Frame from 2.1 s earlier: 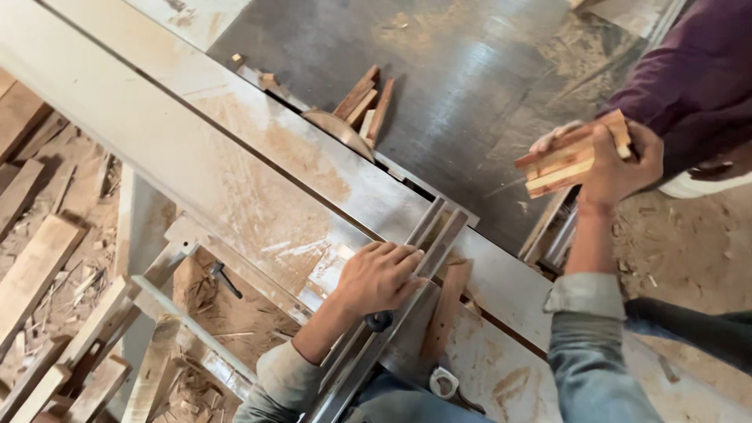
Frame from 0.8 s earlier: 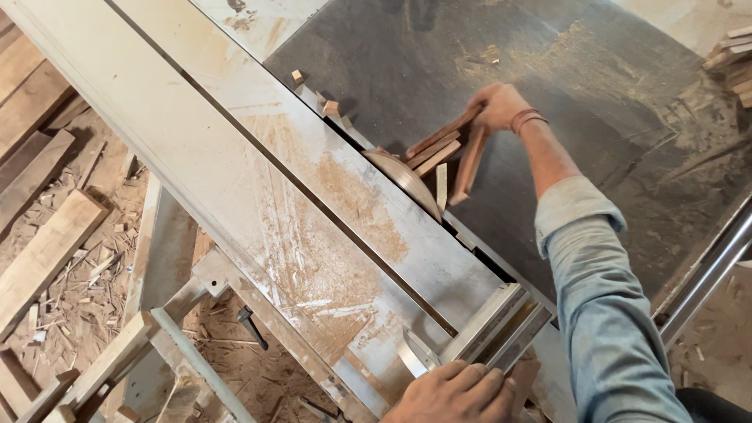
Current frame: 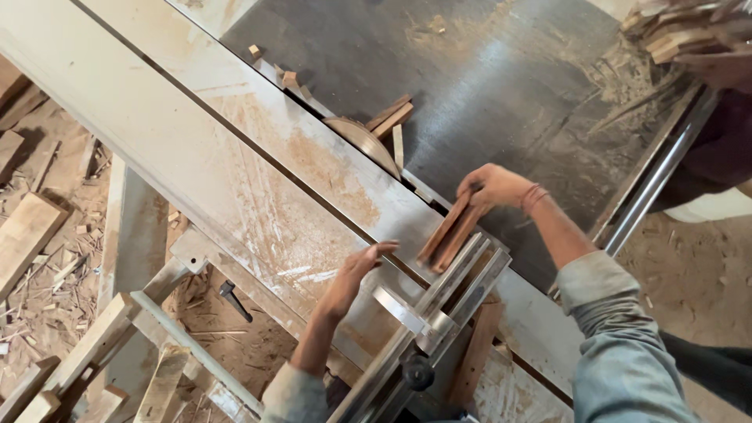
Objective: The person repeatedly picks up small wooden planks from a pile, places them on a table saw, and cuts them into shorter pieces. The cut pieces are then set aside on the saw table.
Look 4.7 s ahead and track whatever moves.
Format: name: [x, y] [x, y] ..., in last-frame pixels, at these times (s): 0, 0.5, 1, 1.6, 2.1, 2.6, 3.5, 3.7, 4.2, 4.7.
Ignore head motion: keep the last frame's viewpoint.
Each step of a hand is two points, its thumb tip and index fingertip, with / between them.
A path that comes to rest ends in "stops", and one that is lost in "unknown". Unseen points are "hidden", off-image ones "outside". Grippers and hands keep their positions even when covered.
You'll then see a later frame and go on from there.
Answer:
pair of short reddish wood offcuts: [451, 233] [438, 262] [434, 267] [436, 284] [463, 316] hidden hidden hidden hidden hidden
left hand: [371, 252]/[392, 248] [423, 278]/[420, 265] [414, 267]/[418, 265] [402, 259]/[420, 272] [384, 267]/[403, 270] outside outside outside outside outside
right hand: [470, 199]/[457, 193] [477, 229]/[462, 227] [447, 262]/[446, 245] [452, 265]/[438, 251] [474, 278]/[464, 264] outside outside outside outside outside

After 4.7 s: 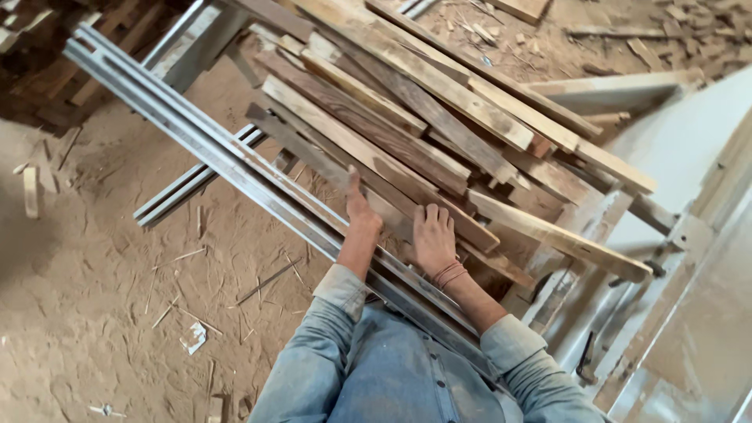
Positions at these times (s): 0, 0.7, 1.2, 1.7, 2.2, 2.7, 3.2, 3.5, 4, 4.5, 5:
bundle of long wooden strips: [364, 182] [381, 195] [378, 188] [382, 189] [378, 191] [388, 191] [387, 191] [386, 192] [388, 180] [402, 169] [417, 191]
short pale wooden plank: hidden hidden hidden hidden hidden hidden hidden hidden hidden [392, 194] [405, 171]
long grey-brown wooden plank: hidden hidden hidden hidden hidden hidden hidden hidden [373, 165] [385, 148] [405, 130]
left hand: [352, 164]/[367, 164] [360, 177]/[383, 169] [360, 165]/[376, 162] [375, 165]/[385, 169] [372, 175]/[376, 174] [349, 175]/[332, 180] [363, 135]/[361, 116] [313, 129]/[288, 144] [327, 169]/[346, 167] [337, 155]/[358, 156] [396, 145]/[354, 153]
right hand: [407, 245]/[420, 211] [432, 262]/[446, 249] [432, 246]/[450, 231] [438, 246]/[448, 210] [449, 246]/[451, 212] [453, 243]/[458, 209] [454, 241]/[458, 211] [455, 242]/[458, 211] [458, 238]/[461, 209] [460, 233]/[477, 204] [464, 238]/[482, 208]

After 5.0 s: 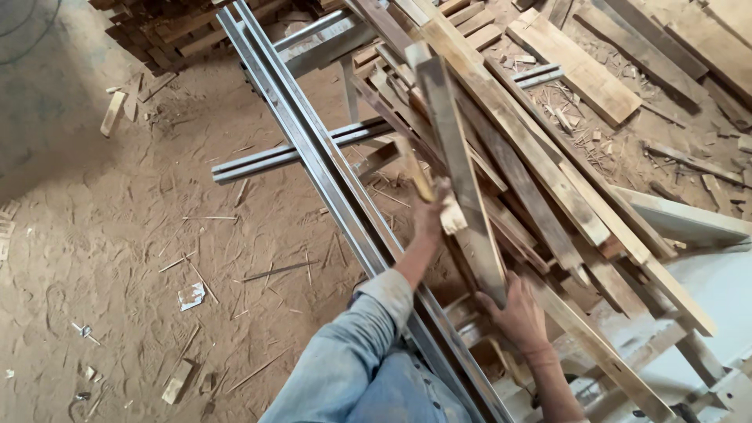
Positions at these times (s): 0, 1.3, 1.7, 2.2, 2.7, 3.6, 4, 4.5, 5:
bundle of long wooden strips: [450, 235] hidden hidden [451, 222] [454, 210] [451, 247] [457, 254] [454, 271] [454, 281]
short pale wooden plank: [449, 211] hidden hidden [467, 231] [465, 230] [463, 254] [457, 250] [440, 245] [427, 236]
long grey-brown wooden plank: [461, 176] [478, 211] [478, 211] [478, 211] [478, 211] [478, 211] [473, 236] [471, 235] [487, 223]
grooved aluminium support bar: [280, 156] [273, 143] [307, 203] [328, 222] [335, 237] [316, 234] stops
left hand: [451, 185]/[408, 179] [466, 213]/[450, 183] [466, 216]/[456, 195] [468, 203]/[434, 188] [470, 199]/[429, 186] [455, 215]/[446, 225] [454, 220]/[452, 228] [451, 238]/[447, 239] [445, 236]/[439, 230]
right hand: [481, 295]/[509, 274] [329, 131]/[339, 113] [371, 167]/[364, 148] [456, 69]/[455, 62] [505, 57]/[500, 59] [478, 127]/[483, 116] [468, 250]/[485, 237] [464, 262]/[478, 239] [465, 229]/[473, 195]

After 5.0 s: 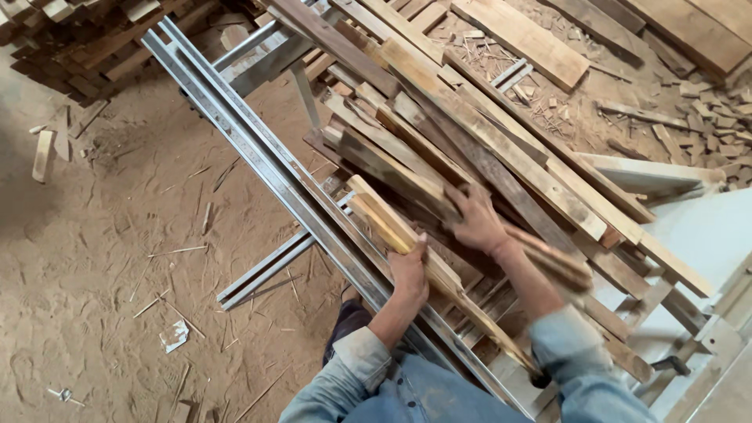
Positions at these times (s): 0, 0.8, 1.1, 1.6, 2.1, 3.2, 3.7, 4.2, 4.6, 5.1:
bundle of long wooden strips: [441, 280] [433, 284] [441, 298] [445, 305] [448, 304] [412, 246] [404, 249] [407, 257] [413, 259] [415, 253]
short pale wooden plank: [405, 235] [424, 257] [441, 279] [455, 203] [455, 220] stops
left hand: [425, 236]/[417, 229] [429, 253]/[428, 243] [415, 255]/[423, 248] [407, 259]/[426, 254] [412, 243]/[424, 258] [373, 194]/[386, 201] [438, 297]/[453, 258] [419, 286]/[457, 261] [424, 289]/[448, 259] [420, 291]/[449, 254]
right hand: [444, 225]/[446, 189] [462, 310]/[465, 284] [483, 328]/[484, 302] [487, 247]/[502, 217] [490, 300]/[509, 266] [458, 305]/[469, 278] [459, 308]/[465, 280] [489, 292]/[488, 286] [520, 335]/[524, 325] [507, 331]/[514, 325]

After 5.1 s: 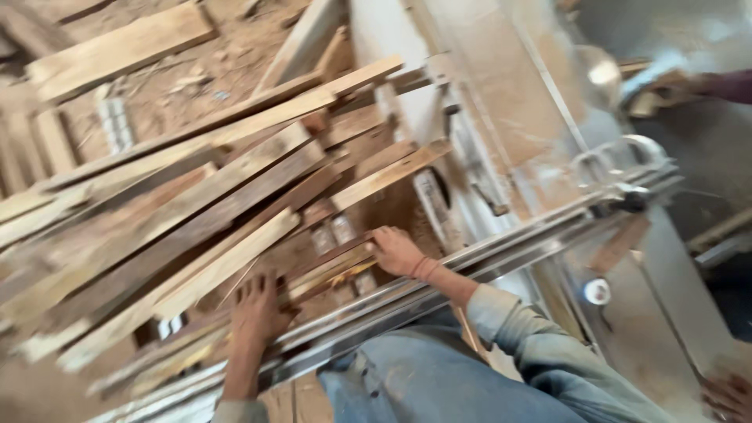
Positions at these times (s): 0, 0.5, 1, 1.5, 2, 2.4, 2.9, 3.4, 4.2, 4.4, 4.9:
bundle of long wooden strips: [253, 308] [249, 317] [261, 313] [262, 309] [125, 379] [241, 317] [252, 308] [235, 326] [381, 231] [435, 214] [536, 188]
curved metal flip stop: [617, 159] [617, 159] [617, 159] [617, 159] [617, 159] [617, 159] [617, 159] [617, 159] [649, 145] [656, 145] [657, 175]
left hand: [300, 310]/[274, 267] [295, 319]/[265, 273] [291, 312]/[269, 271] [334, 273]/[334, 250] [78, 420]/[72, 365] [292, 307]/[259, 280] [286, 317]/[272, 265] [281, 318]/[261, 264] [393, 253]/[365, 204] [451, 227]/[426, 177] [559, 197]/[547, 160]
right hand: [365, 244]/[364, 233] [378, 260]/[365, 234] [382, 258]/[381, 247] [380, 241]/[379, 226] [350, 294]/[320, 279] [352, 287]/[342, 283] [373, 229]/[381, 211] [340, 245]/[345, 239] [633, 153]/[661, 141] [633, 164]/[635, 161] [656, 225]/[658, 214]

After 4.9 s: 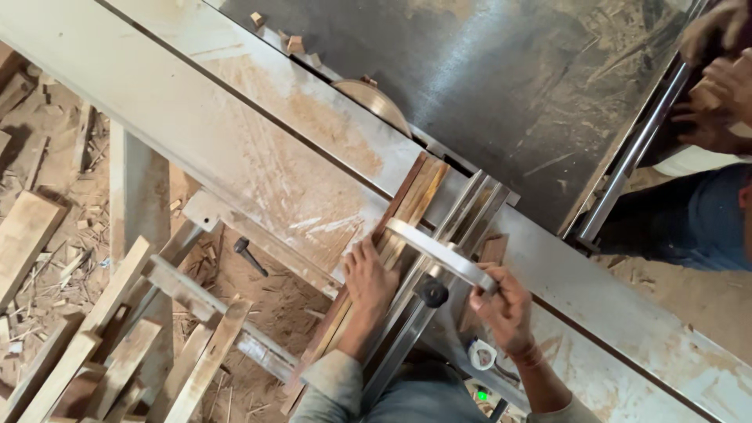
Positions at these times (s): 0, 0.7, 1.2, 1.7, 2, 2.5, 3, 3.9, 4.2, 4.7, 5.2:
bundle of long wooden strips: [370, 273] [396, 250] [398, 254] [400, 251] [414, 264] [481, 339] [525, 364] [448, 332] [443, 340] [465, 405] [485, 339]
curved metal flip stop: [441, 253] [433, 246] [432, 245] [438, 255] [465, 274] [562, 343] [638, 384] [590, 364] [590, 364] [590, 364] hidden
sliding saw table with crosscut fence: [435, 270] [434, 273] [434, 275] [435, 270] [453, 282] [535, 346] [589, 374] [553, 361] stops
left hand: [400, 264]/[366, 235] [403, 256]/[392, 240] [402, 258]/[392, 241] [413, 254]/[390, 234] [417, 291]/[397, 252] [457, 413]/[436, 357] outside/[478, 391] [413, 404]/[408, 346] [395, 420]/[402, 358] outside/[399, 350] [503, 411]/[467, 302]
right hand: [476, 298]/[474, 280] [455, 293]/[451, 267] [456, 294]/[452, 264] [463, 304]/[465, 269] [492, 323]/[494, 292] [600, 396]/[598, 370] outside outside unknown

